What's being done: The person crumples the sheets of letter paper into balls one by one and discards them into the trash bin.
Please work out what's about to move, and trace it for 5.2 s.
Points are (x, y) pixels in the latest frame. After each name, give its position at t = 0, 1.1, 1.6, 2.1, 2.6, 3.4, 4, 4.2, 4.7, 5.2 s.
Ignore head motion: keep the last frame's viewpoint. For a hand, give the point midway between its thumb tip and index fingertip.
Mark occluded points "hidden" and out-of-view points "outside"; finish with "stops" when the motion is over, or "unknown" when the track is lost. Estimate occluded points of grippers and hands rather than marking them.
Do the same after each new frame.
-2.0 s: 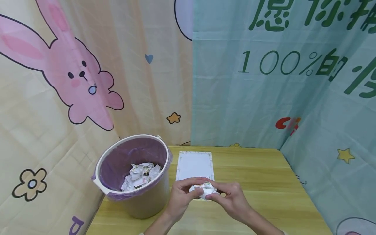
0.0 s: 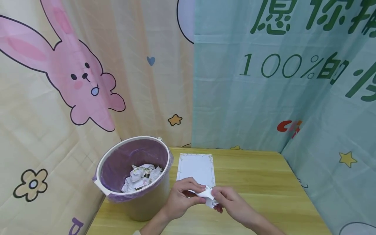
white letter paper with floral border: (208, 196) (207, 198) (207, 196) (205, 194) (206, 199) (208, 194) (209, 171) (205, 165) (196, 149) (177, 142)
left hand: (204, 198) (203, 193) (205, 192) (205, 199) (204, 207) (208, 203) (192, 173) (178, 165) (130, 154) (103, 162)
right hand: (209, 201) (206, 199) (208, 196) (207, 190) (207, 205) (209, 199) (211, 175) (208, 167) (199, 151) (179, 143)

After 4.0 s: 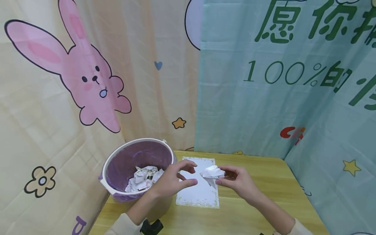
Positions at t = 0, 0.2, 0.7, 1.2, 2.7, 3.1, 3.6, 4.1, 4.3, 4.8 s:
white letter paper with floral border: (212, 174) (208, 167) (200, 151) (181, 143) hidden hidden hidden hidden hidden hidden
left hand: (196, 174) (182, 166) (135, 154) (109, 161) (106, 164) (107, 159) (126, 134) (165, 120) (178, 121) (199, 135)
right hand: (214, 177) (211, 169) (202, 153) (183, 145) (163, 145) (171, 143) (187, 137) (205, 131) (212, 131) (226, 140)

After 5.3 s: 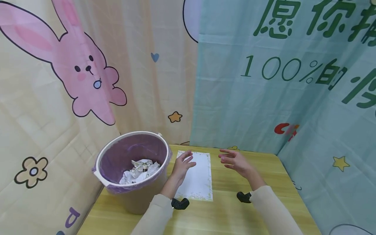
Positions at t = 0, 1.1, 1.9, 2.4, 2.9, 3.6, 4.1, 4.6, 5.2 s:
white letter paper with floral border: (197, 176) (195, 176) (203, 174) (205, 179) (212, 178) (212, 176) (210, 175) (209, 176) (202, 168)
left hand: (193, 158) (178, 178) (184, 181) (188, 176) (191, 174) (188, 175) (192, 174) (200, 178) (203, 181)
right hand: (220, 155) (214, 185) (214, 185) (218, 184) (227, 175) (227, 183) (220, 184) (213, 182) (200, 182)

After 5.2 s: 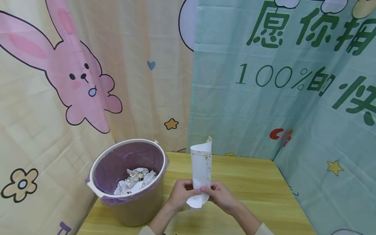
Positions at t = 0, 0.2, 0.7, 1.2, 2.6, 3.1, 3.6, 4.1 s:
white letter paper with floral border: (201, 174) (193, 175) (193, 177) (195, 173) (199, 168) (196, 164) (194, 169) (202, 169)
left hand: (201, 188) (197, 186) (197, 184) (197, 182) (195, 186) (192, 183) (199, 181) (193, 174)
right hand: (198, 189) (201, 185) (201, 186) (202, 184) (200, 188) (198, 185) (200, 187) (209, 188)

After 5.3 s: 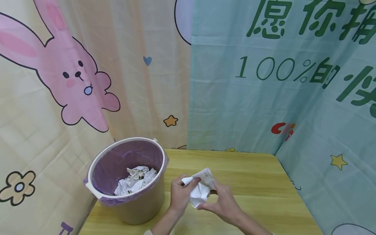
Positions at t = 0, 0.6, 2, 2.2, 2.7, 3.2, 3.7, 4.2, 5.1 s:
white letter paper with floral border: (199, 187) (204, 185) (206, 188) (204, 189) (207, 199) (202, 196) (205, 185) (207, 188) (207, 202)
left hand: (197, 183) (199, 187) (202, 191) (199, 193) (200, 203) (199, 196) (202, 191) (205, 193) (201, 199)
right hand: (198, 194) (206, 192) (208, 190) (208, 190) (204, 201) (204, 198) (208, 189) (205, 191) (203, 207)

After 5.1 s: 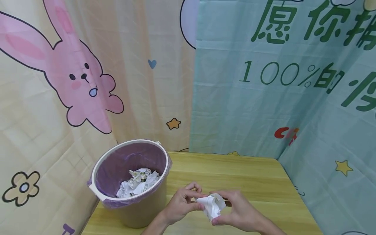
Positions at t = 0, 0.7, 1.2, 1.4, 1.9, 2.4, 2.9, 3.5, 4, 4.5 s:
white letter paper with floral border: (211, 206) (210, 201) (209, 187) (204, 190) (203, 192) (201, 195) (201, 202) (205, 199) (202, 203) (204, 206)
left hand: (205, 203) (203, 198) (205, 187) (203, 190) (202, 192) (199, 196) (203, 199) (199, 203) (197, 207) (199, 203)
right hand: (207, 211) (207, 199) (210, 187) (206, 191) (204, 195) (202, 198) (205, 208) (205, 197) (204, 201) (204, 209)

